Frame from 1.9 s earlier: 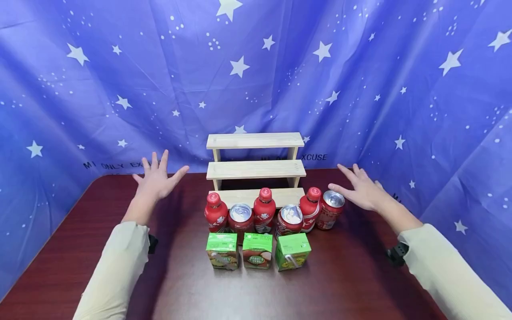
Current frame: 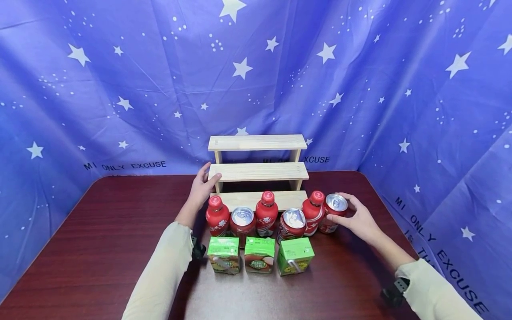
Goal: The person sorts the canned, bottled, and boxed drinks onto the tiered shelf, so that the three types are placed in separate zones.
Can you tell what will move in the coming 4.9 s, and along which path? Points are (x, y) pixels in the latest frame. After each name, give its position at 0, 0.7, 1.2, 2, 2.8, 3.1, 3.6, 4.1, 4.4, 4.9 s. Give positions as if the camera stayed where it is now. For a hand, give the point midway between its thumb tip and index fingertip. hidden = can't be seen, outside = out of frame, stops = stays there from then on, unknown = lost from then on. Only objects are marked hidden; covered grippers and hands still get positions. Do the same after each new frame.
red soda can with barcode: (333, 213) (342, 197) (338, 168) (296, 140) (267, 132) (259, 130) (248, 130) (247, 130) stops
right hand: (337, 206) (349, 189) (347, 158) (302, 126) (269, 118) (262, 116) (251, 115) stops

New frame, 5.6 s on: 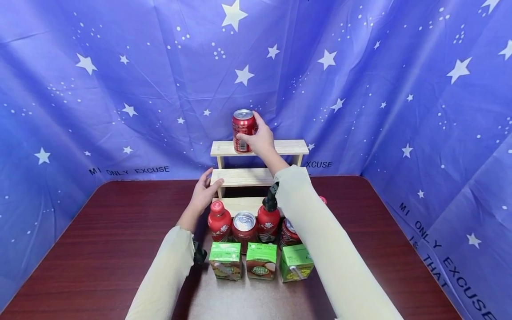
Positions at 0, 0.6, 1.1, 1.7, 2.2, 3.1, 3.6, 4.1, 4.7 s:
right hand: (249, 121) (251, 120) (257, 127) (265, 140) (273, 164) (284, 209) (291, 226) (294, 230) (294, 232)

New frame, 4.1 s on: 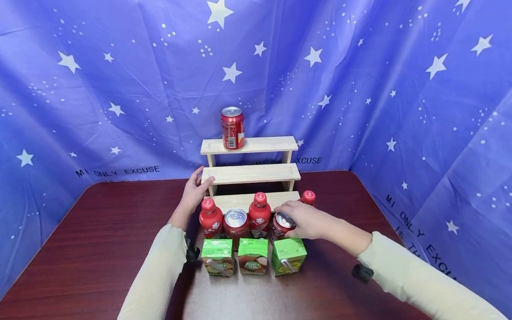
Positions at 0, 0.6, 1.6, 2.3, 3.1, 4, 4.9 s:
red and blue cola can: (282, 227) (281, 227) (282, 226) (289, 211) (290, 191) (293, 163) (280, 140)
right hand: (285, 224) (284, 227) (285, 225) (291, 204) (297, 179) (297, 147) (283, 124)

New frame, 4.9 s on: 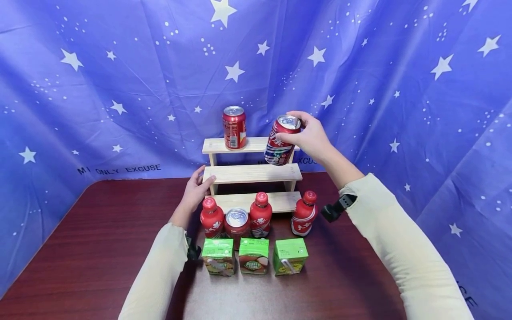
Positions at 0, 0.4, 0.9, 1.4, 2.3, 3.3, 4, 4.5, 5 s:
red and blue cola can: (282, 140) (277, 134) (273, 131) (272, 132) (264, 130) (260, 127) stops
right hand: (285, 124) (280, 119) (275, 116) (273, 118) (267, 116) (266, 114) (265, 113) (268, 115) (276, 120)

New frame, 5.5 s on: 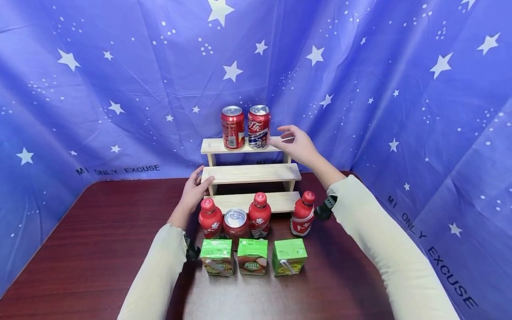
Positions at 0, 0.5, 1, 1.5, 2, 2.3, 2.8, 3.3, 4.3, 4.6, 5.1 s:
red drink can with gold print: (235, 226) (235, 226) (235, 226) (235, 226) (235, 226) (233, 225) (232, 225) (231, 225) (232, 219) (232, 215) (237, 198)
right hand: (277, 135) (260, 164) (244, 193) (230, 216) (228, 222) (230, 223) (230, 224) (234, 228) (232, 214) (231, 210) (235, 191)

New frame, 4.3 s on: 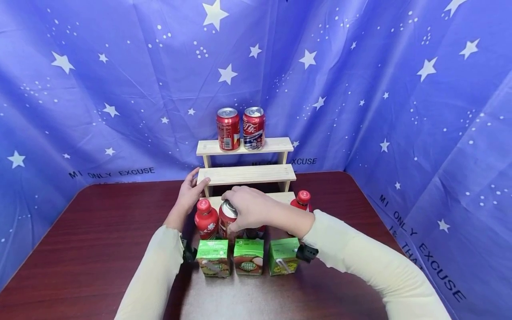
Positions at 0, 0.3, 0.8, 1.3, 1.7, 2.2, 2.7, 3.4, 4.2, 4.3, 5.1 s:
red drink can with gold print: (228, 220) (228, 215) (233, 199) (244, 179) (257, 165) (274, 155) (285, 145) (285, 133) (280, 131) stops
right hand: (228, 214) (228, 210) (231, 191) (240, 168) (255, 151) (273, 141) (285, 130) (287, 119) (283, 115) stops

